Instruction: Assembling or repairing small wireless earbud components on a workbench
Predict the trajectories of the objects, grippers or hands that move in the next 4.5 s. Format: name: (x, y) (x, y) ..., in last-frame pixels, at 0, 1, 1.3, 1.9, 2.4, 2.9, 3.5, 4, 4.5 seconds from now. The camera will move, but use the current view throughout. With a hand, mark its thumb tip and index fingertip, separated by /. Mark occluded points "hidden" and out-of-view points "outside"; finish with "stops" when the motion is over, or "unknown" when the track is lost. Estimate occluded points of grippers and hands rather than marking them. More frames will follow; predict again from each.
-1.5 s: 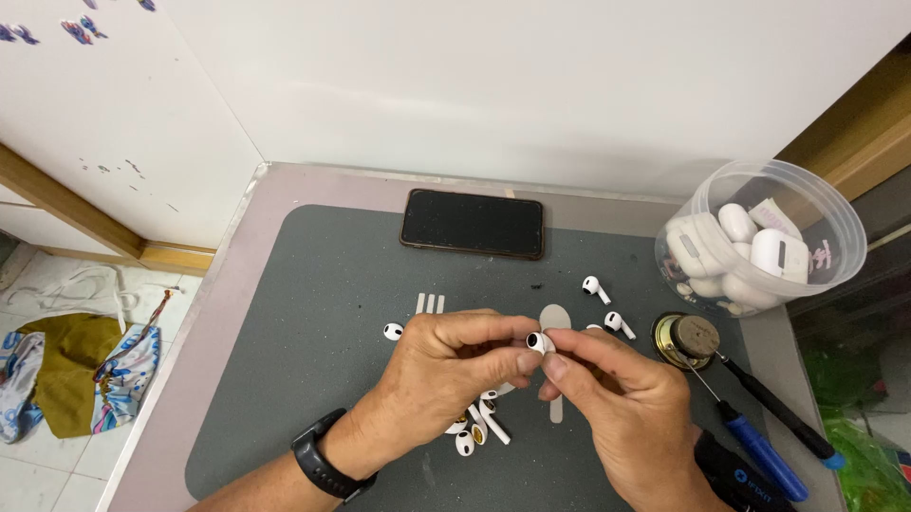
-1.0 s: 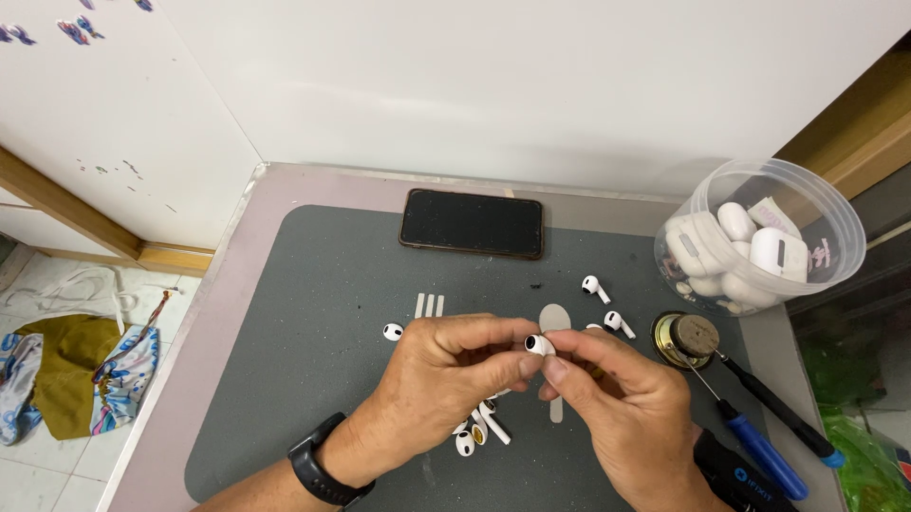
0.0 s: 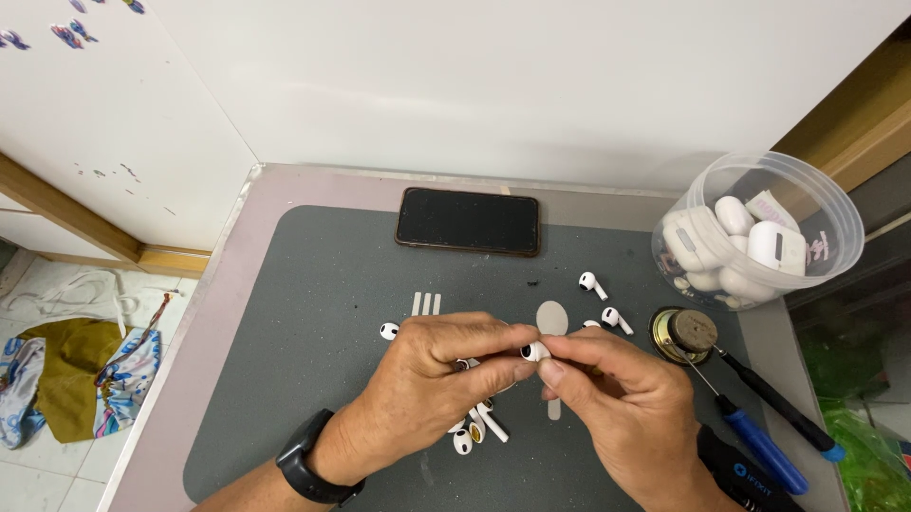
left hand: (529, 367)/(541, 339) (524, 362)/(541, 338) (526, 350)/(546, 328) (525, 328)/(519, 349) (532, 335)/(514, 358) (532, 328)/(523, 354) (536, 354)/(541, 353) (527, 374)/(546, 342) (532, 368)/(542, 347)
right hand: (543, 373)/(542, 345) (544, 368)/(536, 346) (550, 354)/(541, 339) (524, 371)/(526, 329) (533, 366)/(539, 341) (529, 356)/(536, 339) (535, 361)/(533, 398) (546, 367)/(549, 419) (542, 365)/(539, 406)

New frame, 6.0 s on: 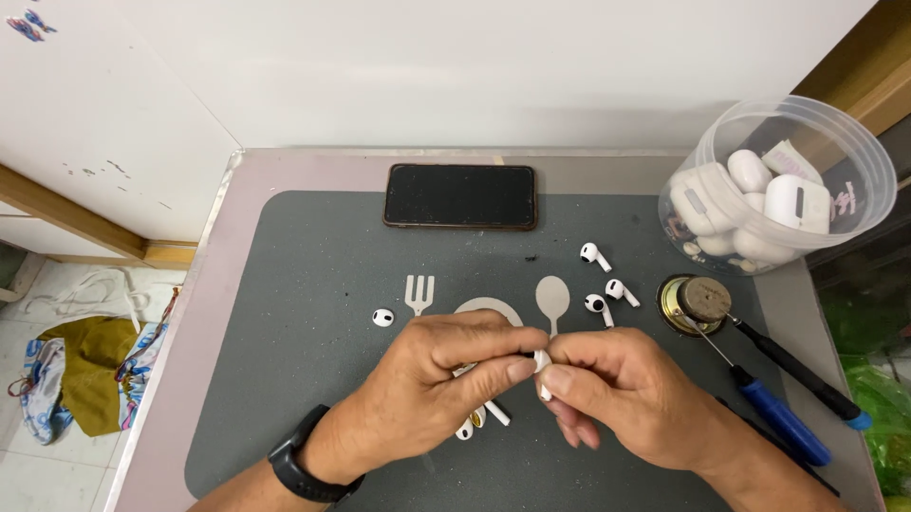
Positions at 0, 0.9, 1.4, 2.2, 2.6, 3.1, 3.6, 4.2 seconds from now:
white wireless earbud: (541, 364) (541, 358) (536, 358) (531, 336) (531, 334) stops
left hand: (524, 369)/(549, 337) (528, 358)/(554, 339) (525, 360)/(547, 338) (520, 347)/(536, 321) (527, 347)/(535, 323) (523, 347)/(535, 317) (524, 353)/(536, 316) (522, 335)/(532, 302)
right hand: (545, 376)/(564, 414) (544, 369)/(551, 406) (534, 370)/(548, 407) (538, 354)/(532, 357) (536, 350)/(529, 319) (540, 348)/(532, 320) (546, 349)/(534, 326) (545, 344)/(528, 331)

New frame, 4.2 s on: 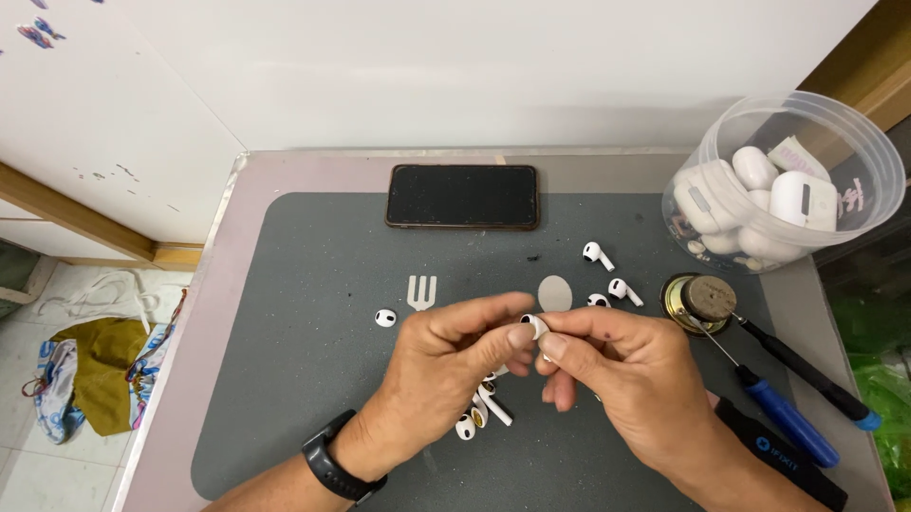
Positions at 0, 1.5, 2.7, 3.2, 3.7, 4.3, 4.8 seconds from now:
white wireless earbud: (535, 327) (541, 343) (546, 332) (549, 331) (535, 347) stops
left hand: (524, 335)/(534, 301) (525, 358)/(538, 323) (532, 332)/(545, 324) (545, 345)/(553, 313) (528, 333)/(534, 322) (528, 342)/(539, 325) (519, 354)/(539, 322)
right hand: (548, 344)/(530, 331) (546, 355)/(531, 354) (558, 336)/(536, 335) (555, 324)/(552, 338) (542, 357)/(541, 331) (546, 356)/(538, 325) (542, 346)/(544, 322)

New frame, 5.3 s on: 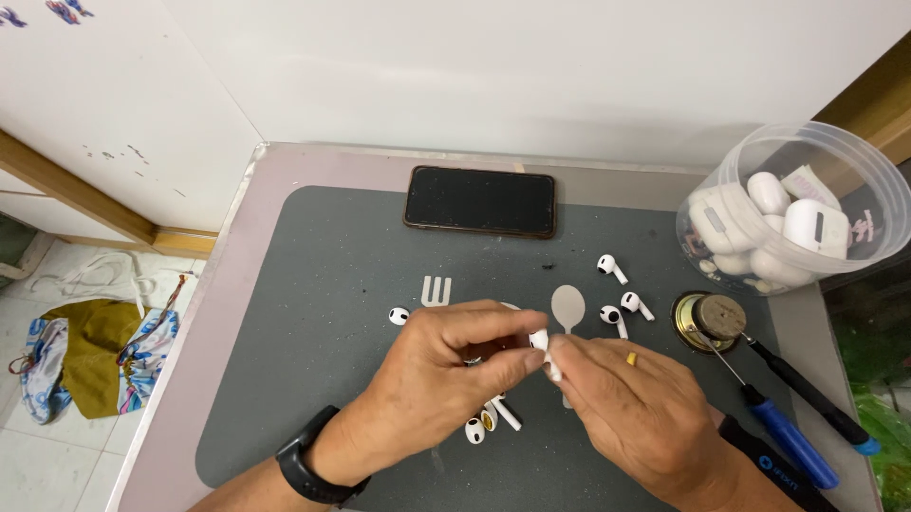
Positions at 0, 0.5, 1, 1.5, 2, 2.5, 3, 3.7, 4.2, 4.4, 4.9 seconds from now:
white wireless earbud: (542, 346) (552, 347) (549, 344) (541, 345) (544, 348) (540, 351) (542, 356) (543, 354) (544, 360) stops
left hand: (541, 357)/(556, 326) (544, 356)/(556, 336) (551, 358)/(551, 334) (543, 358)/(546, 338) (536, 364)/(553, 331) (534, 365)/(555, 332) (540, 369)/(551, 351) (537, 359)/(541, 343) (539, 369)/(555, 349) (530, 378)/(551, 348) (536, 363)/(550, 350)
right hand: (553, 363)/(554, 345) (574, 350)/(551, 342) (564, 359)/(557, 334) (558, 363)/(553, 337) (559, 364)/(555, 339) (546, 367)/(531, 374) (550, 372)/(543, 392) (552, 371)/(548, 396) (550, 377)/(543, 399) (549, 382)/(544, 409) (552, 376)/(555, 409)

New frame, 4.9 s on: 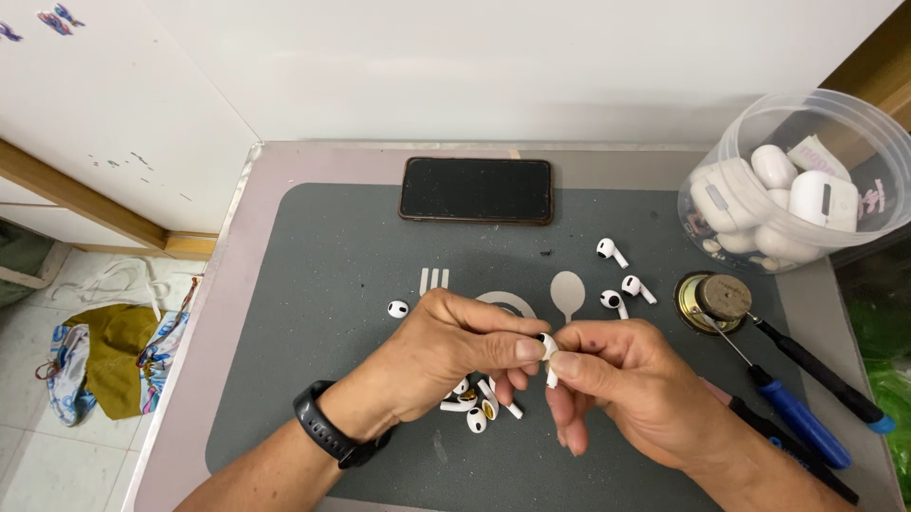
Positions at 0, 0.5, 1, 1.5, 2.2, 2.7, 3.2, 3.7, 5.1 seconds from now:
left hand: (534, 349)/(550, 336) (536, 337)/(548, 336) (534, 351)/(548, 330) (535, 354)/(550, 340) (535, 351)/(553, 330) (533, 347)/(554, 322) (552, 367)/(564, 344) stops
right hand: (551, 362)/(556, 395) (546, 352)/(551, 387) (555, 356)/(557, 386) (543, 367)/(542, 362) (553, 348)/(563, 337) (559, 349)/(564, 342) (556, 367)/(561, 354) (574, 365)/(572, 347) (565, 363)/(564, 352)

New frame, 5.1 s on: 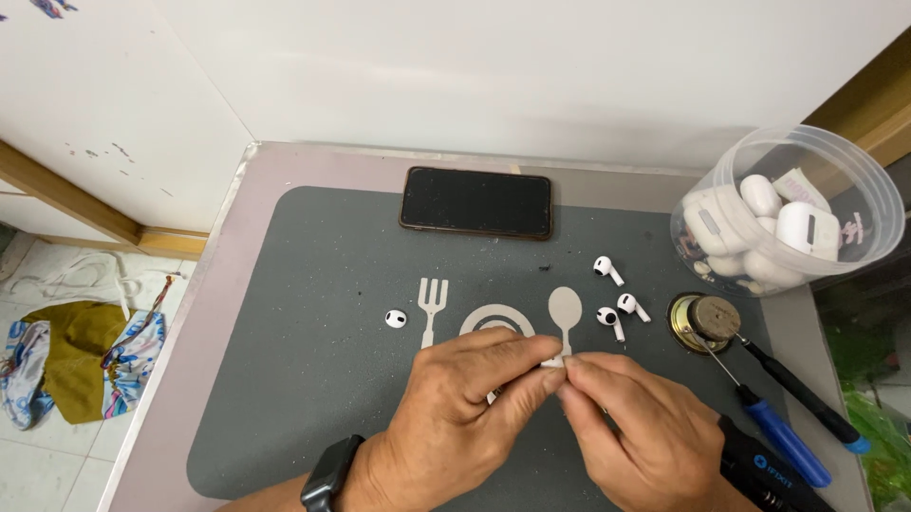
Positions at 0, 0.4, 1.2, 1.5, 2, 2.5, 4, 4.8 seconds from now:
white wireless earbud: (554, 363) (555, 364) (558, 362) (562, 360) (557, 359) (554, 357) (552, 341) (554, 350)
left hand: (561, 376)/(563, 347) (564, 381)/(568, 342) (564, 376)/(568, 342) (559, 375)/(567, 337) (545, 366)/(564, 342) (551, 335)/(562, 351) (550, 353)/(563, 325) (553, 366)/(565, 334)
right hand: (568, 375)/(568, 364) (569, 375)/(573, 363) (574, 376)/(575, 363) (559, 374)/(570, 371) (561, 379)/(551, 369) (556, 368)/(550, 369) (559, 362)/(550, 339) (556, 369)/(545, 351)

